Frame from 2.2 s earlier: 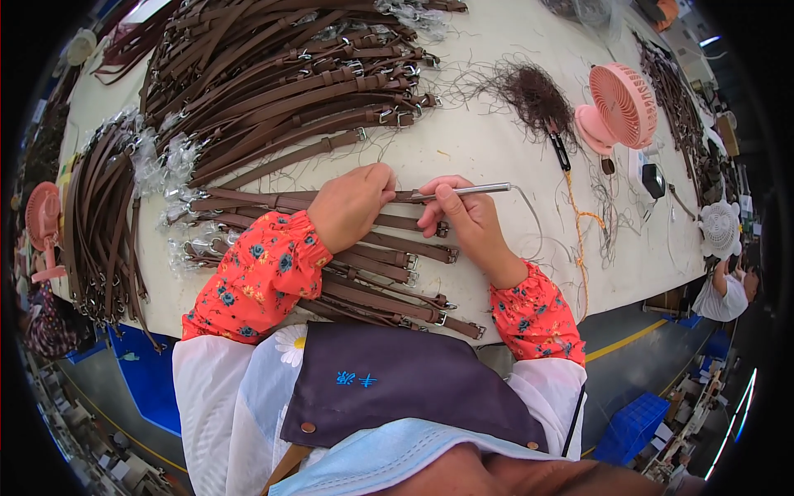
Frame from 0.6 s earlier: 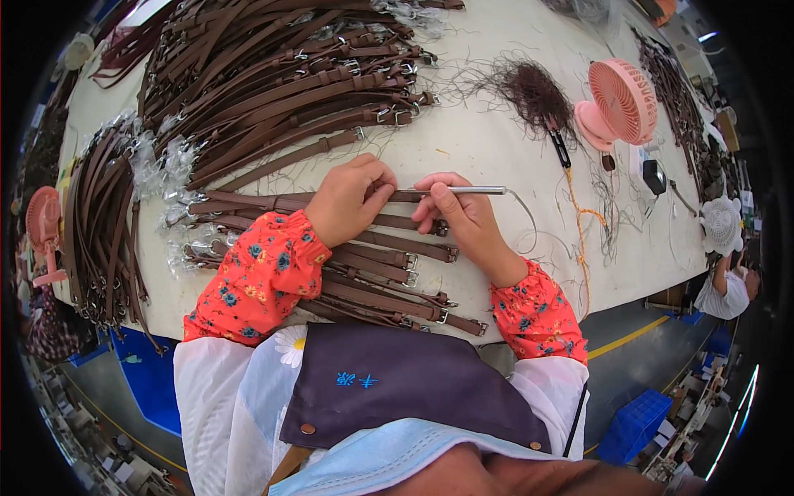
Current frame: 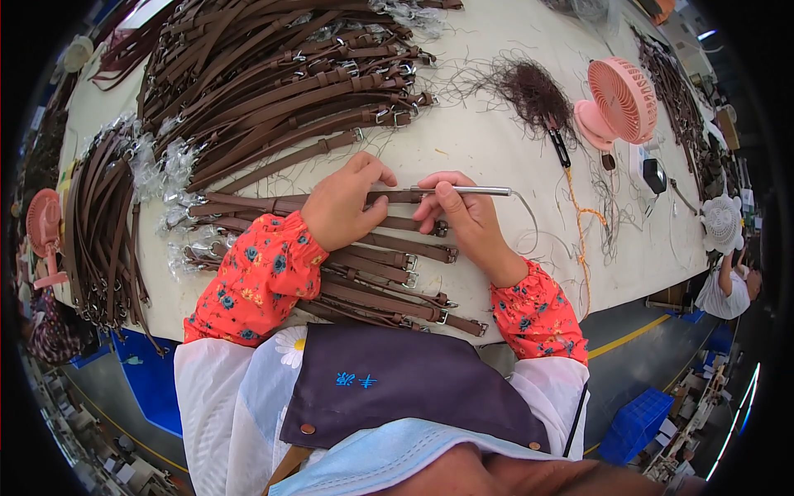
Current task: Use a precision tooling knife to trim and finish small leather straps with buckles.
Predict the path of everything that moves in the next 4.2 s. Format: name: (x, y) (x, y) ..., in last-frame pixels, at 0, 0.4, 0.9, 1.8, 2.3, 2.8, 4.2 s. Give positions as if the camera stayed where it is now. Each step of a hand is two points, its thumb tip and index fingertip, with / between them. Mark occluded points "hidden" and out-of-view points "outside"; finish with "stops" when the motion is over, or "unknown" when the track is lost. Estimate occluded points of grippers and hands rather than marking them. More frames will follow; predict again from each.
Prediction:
right hand: (443, 182)/(421, 188) (454, 181)/(432, 178) (443, 189)/(423, 198) (436, 190)/(418, 199) stops

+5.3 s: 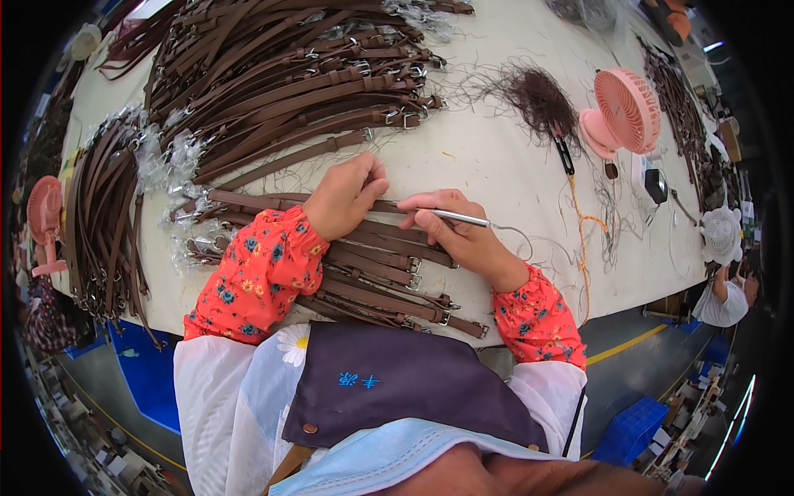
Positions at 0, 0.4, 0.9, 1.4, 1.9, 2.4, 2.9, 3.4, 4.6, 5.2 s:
silver corded pen-shaped trimming tool: (449, 216) (445, 216) (457, 206) (443, 203) (450, 203) (444, 210) (444, 210) (443, 210) (435, 233) (454, 219)
brown leather strap with buckle: (301, 202) (302, 202) (351, 207) (316, 200) (351, 195) (322, 205) (328, 196) (330, 195) (339, 250) hidden
left hand: (383, 182)/(376, 180) (383, 182)/(376, 179) (372, 206)/(369, 190) (379, 202)/(385, 196) (379, 202)/(385, 188) (377, 203)/(375, 200) (310, 123)/(310, 124) (128, 119)/(126, 118) (339, 236)/(339, 231) (373, 171)/(373, 158)
right hand: (418, 217)/(404, 208) (413, 220)/(400, 209) (430, 206)/(417, 197) (422, 209)/(421, 189) (428, 207)/(428, 193) (424, 215)/(422, 201) (425, 211)/(423, 201) (424, 213)/(421, 200) (416, 240)/(412, 231) (432, 220)/(424, 217)

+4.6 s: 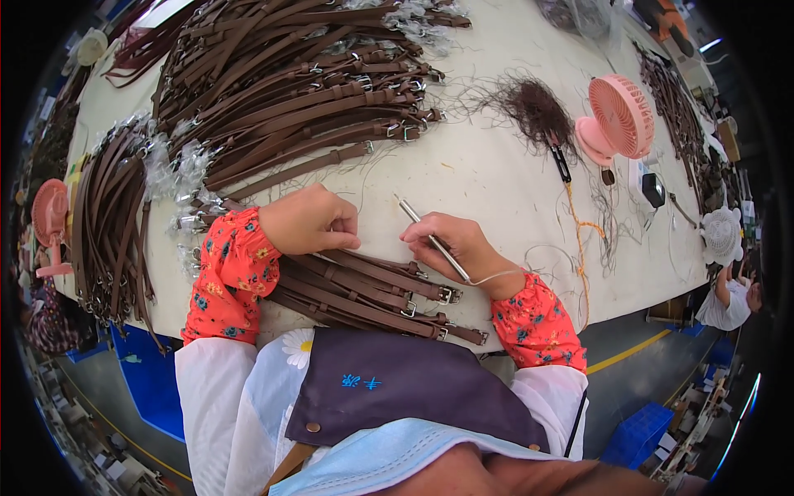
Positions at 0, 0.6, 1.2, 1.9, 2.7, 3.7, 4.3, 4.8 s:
silver corded pen-shaped trimming tool: (434, 241) (452, 227) (459, 213) (462, 203) (463, 201) (470, 198) (471, 210) (478, 197)
brown leather strap with buckle: (298, 170) (288, 181) (304, 196) (316, 199) (336, 196) (319, 194) (352, 212) (299, 208)
left hand: (341, 245)/(342, 240) (374, 182)/(373, 169) (416, 220)/(408, 200) (414, 206)/(412, 193) (305, 186)/(303, 173) (407, 214)/(398, 203) (409, 204)/(404, 201) (397, 205)/(390, 204)
right hand: (416, 248)/(412, 239) (431, 228)/(423, 226) (434, 217)/(434, 209) (435, 204)/(436, 194) (436, 203)/(438, 196) (444, 202)/(447, 193) (445, 211)/(445, 203) (465, 194)/(446, 186)

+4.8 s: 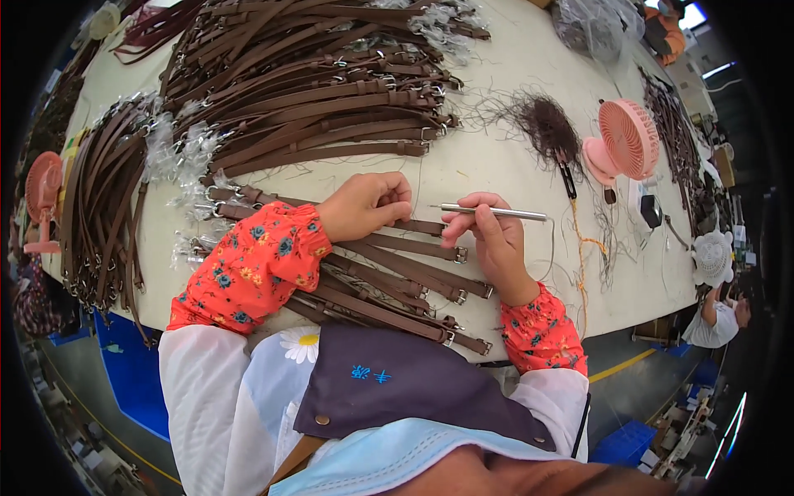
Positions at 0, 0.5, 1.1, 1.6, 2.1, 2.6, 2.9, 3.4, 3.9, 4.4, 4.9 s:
silver corded pen-shaped trimming tool: (494, 211) (486, 222) (484, 224) (488, 223) (485, 225) (488, 222) (490, 220) (490, 221) stops
left hand: (410, 212)/(403, 211) (414, 216)/(408, 216) (414, 217)/(409, 217) (408, 230)/(406, 229) (408, 240)/(406, 238) (407, 238)/(403, 225) (401, 227)/(400, 217) (405, 232)/(408, 219) (405, 227)/(403, 221) (406, 229)/(402, 222) (404, 219)/(407, 209)
right hand: (483, 207)/(463, 197) (463, 220)/(446, 228) (459, 222)/(443, 229) (463, 219)/(446, 225) (460, 221)/(444, 226) (471, 216)/(451, 220) (475, 212)/(454, 212) (472, 214)/(450, 218) (459, 220)/(441, 227) unknown

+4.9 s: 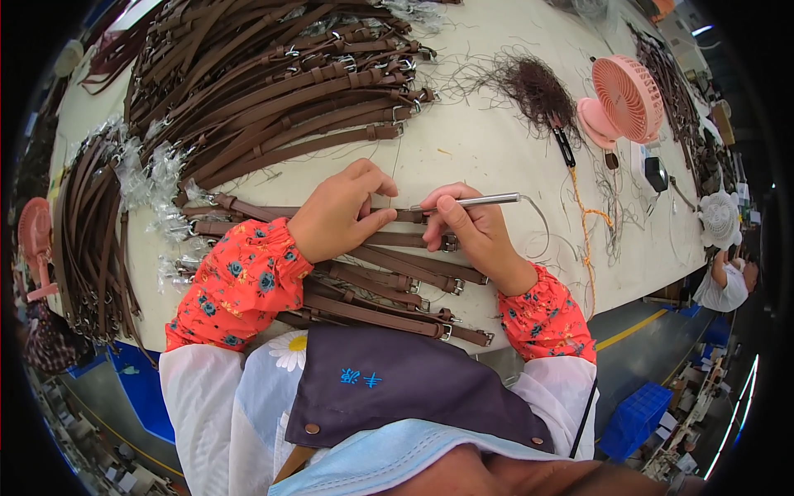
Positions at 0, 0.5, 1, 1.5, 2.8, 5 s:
silver corded pen-shaped trimming tool: (471, 201) (468, 202) (469, 202) (455, 216) (448, 205) (471, 196)
brown leather strap with buckle: (295, 213) (297, 213) (297, 212) (342, 246) hidden hidden
brown leather strap with buckle: (294, 149) (294, 149) (294, 149) (294, 149) (339, 191) (301, 192)
left hand: (384, 205)/(387, 194) (385, 208)/(385, 203) (387, 204)/(385, 198) (373, 211)/(389, 193) (325, 180)/(328, 174) (391, 200)/(388, 191)
right hand: (443, 198)/(425, 207) (441, 201)/(422, 207) (440, 200)/(420, 207) (432, 211)/(416, 204) (421, 210)/(425, 194) (447, 192)/(428, 200)

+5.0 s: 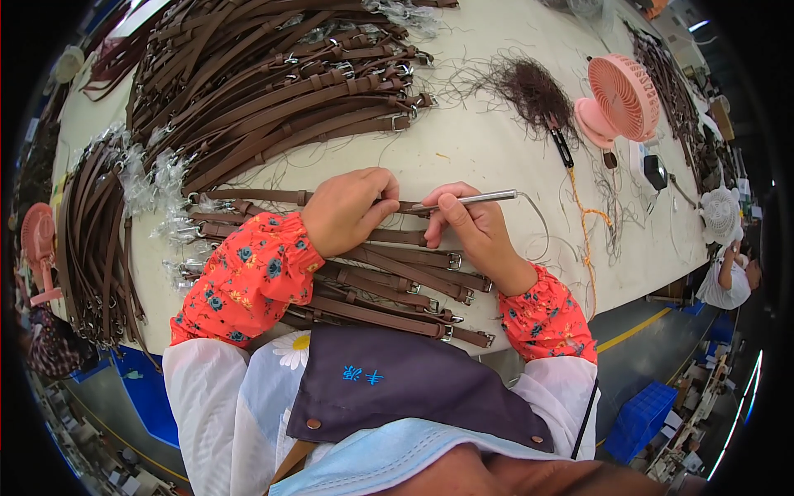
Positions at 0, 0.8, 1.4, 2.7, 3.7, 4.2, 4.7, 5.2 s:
silver corded pen-shaped trimming tool: (470, 200) (476, 197) (480, 195) (468, 201) (471, 200) (469, 202) (468, 204) (454, 225)
brown leather strap with buckle: (303, 198) (302, 198) (303, 196) (309, 201) (312, 203) (311, 203) (316, 232) (336, 240)
left hand: (391, 205)/(388, 197) (388, 227)/(385, 219) (387, 209)/(384, 203) (391, 215)/(389, 209) (394, 209)/(398, 203) (393, 210)/(394, 207) (383, 238)/(391, 231) (362, 183)/(379, 147)

